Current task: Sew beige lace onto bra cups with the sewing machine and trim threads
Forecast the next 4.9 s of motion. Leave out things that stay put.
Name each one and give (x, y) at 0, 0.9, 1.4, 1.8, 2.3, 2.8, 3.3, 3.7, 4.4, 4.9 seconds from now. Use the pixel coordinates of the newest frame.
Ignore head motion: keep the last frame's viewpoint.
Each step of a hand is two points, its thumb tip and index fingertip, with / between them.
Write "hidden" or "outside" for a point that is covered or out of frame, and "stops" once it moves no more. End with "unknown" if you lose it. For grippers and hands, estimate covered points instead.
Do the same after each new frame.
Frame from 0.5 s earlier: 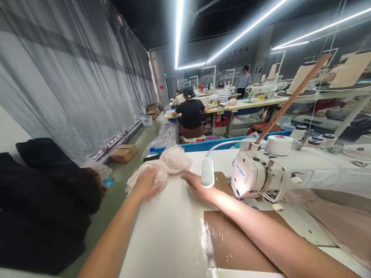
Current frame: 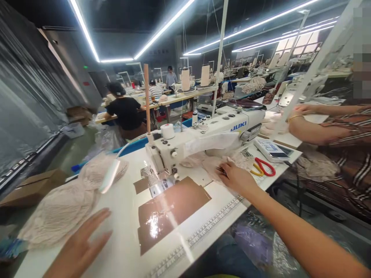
black thread snips: (223, 171) (232, 201) (173, 228) (160, 238) (210, 193) stops
beige lace bra cup: hidden (218, 271) outside outside outside (212, 276) (194, 220) (180, 270) outside outside
beige lace bra cup: hidden (210, 260) (128, 258) (139, 243) (147, 230) (161, 214) (93, 249) (90, 244) stops
left hand: (106, 233)/(111, 214) (171, 249)/(177, 246) (147, 263)/(147, 234) (151, 277)/(150, 233) (167, 256)/(176, 247) (161, 230)/(164, 241) outside/(114, 244) outside/(145, 268) outside/(180, 247) (163, 260)/(167, 274)
right hand: (219, 173)/(219, 170) (228, 206)/(223, 208) (174, 243)/(168, 242) (159, 248)/(163, 254) (190, 277)/(175, 253) (214, 264)/(211, 255) (201, 251)/(200, 256) (203, 252)/(208, 259) outside outside/(189, 277)

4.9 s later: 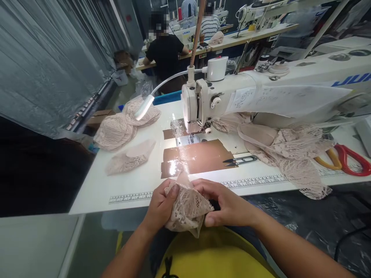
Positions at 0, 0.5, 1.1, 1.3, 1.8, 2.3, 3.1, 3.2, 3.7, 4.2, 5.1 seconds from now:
beige lace bra cup: (187, 207) (191, 195) (185, 188) (197, 184) (182, 200) (186, 191) (194, 177) (192, 175) (193, 172) (190, 180) hidden
left hand: (177, 186)/(178, 194) (155, 180)/(169, 180) (185, 204)/(184, 201) (164, 203)/(165, 198) (185, 205)/(185, 202) (187, 189)/(188, 189) (191, 184)/(192, 185) (192, 196)/(196, 188) (163, 175)/(162, 165) (193, 181)/(191, 185) unknown
right hand: (206, 214)/(196, 204) (210, 182)/(207, 192) (208, 175)/(210, 183) (202, 185)/(213, 186) (189, 193)/(196, 200) (190, 184)/(194, 190) (191, 173)/(195, 180) (193, 171)/(198, 177) (201, 171)/(204, 179) (195, 175)/(201, 182) (197, 183)/(188, 185)

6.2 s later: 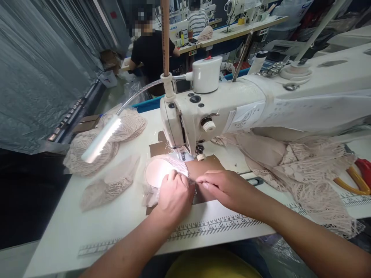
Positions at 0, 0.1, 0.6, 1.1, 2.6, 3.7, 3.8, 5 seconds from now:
beige lace bra cup: (164, 176) (163, 176) (166, 180) (164, 170) (98, 208) stops
beige lace bra cup: (110, 185) (110, 185) (110, 185) (110, 185) (103, 203) (149, 235) (157, 240) (184, 240)
left hand: (191, 183)/(189, 190) (192, 183)/(188, 191) (181, 176)/(189, 172) (180, 166)/(187, 164) (86, 215)/(96, 214) (130, 251)/(128, 206) outside/(164, 243) (156, 259)/(168, 230)
right hand: (204, 183)/(198, 191) (200, 181)/(195, 188) (196, 176)/(188, 175) (196, 171)/(185, 165) outside/(113, 253) unknown

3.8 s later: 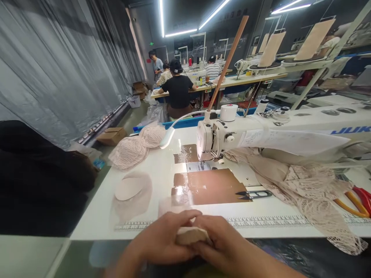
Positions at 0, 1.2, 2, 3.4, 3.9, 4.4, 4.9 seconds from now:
beige lace bra cup: (184, 222) (207, 224) (218, 209) (211, 224) (197, 191) (189, 173) (187, 172)
left hand: (187, 242)/(195, 215) (190, 223)/(196, 211) (186, 228)/(182, 230) (206, 204)/(204, 212) unknown
right hand: (203, 237)/(202, 241) (218, 199)/(214, 203) (224, 198)/(223, 197) (209, 202)/(210, 207) (230, 179)/(226, 180) (214, 181)/(208, 182) (213, 176)/(206, 173)

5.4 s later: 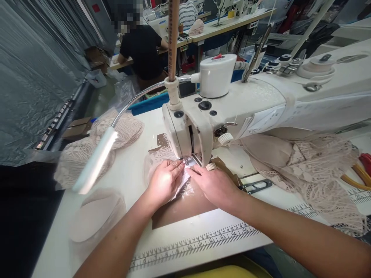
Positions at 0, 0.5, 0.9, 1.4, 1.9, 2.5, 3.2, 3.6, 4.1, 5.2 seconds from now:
beige lace bra cup: (165, 175) (163, 170) (181, 217) (181, 215) (187, 214) (183, 207) (169, 191) (169, 194) stops
left hand: (185, 174)/(188, 168) (177, 173)/(181, 162) (172, 196)/(181, 183) (170, 181)/(155, 181) (189, 202)/(196, 192) (183, 186)/(188, 170) (186, 195)/(189, 193) (185, 195)/(185, 200) (191, 201)/(196, 195) (186, 189)/(191, 178)
right hand: (203, 175)/(189, 170) (203, 177)/(189, 173) (203, 187)/(192, 189) (204, 188)/(195, 190) (204, 187)/(203, 190) (203, 182)/(193, 179) (206, 180)/(199, 182) (206, 192)/(197, 190) (212, 206)/(199, 203) (210, 196)/(202, 196)

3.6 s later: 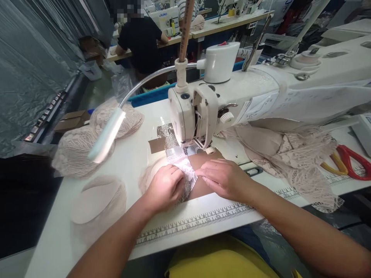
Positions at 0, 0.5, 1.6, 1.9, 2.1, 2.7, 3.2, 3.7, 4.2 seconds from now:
beige lace bra cup: (169, 179) (168, 177) (167, 180) (167, 179) (165, 170) (163, 161) (161, 158) (164, 165) (168, 175)
left hand: (185, 179)/(185, 184) (191, 184)/(194, 180) (185, 175)/(190, 166) (179, 173)/(188, 161) (176, 167)/(186, 156) (179, 168)/(189, 162) (175, 160)/(188, 153) (173, 160)/(175, 157) (182, 171)/(187, 163)
right hand: (205, 176)/(195, 175) (209, 190)/(197, 187) (208, 181)/(200, 182) (205, 178)/(198, 179) (200, 173)/(195, 174) (199, 166)/(191, 164) (198, 163)/(187, 159) (199, 161)/(190, 159) (200, 160)/(191, 158)

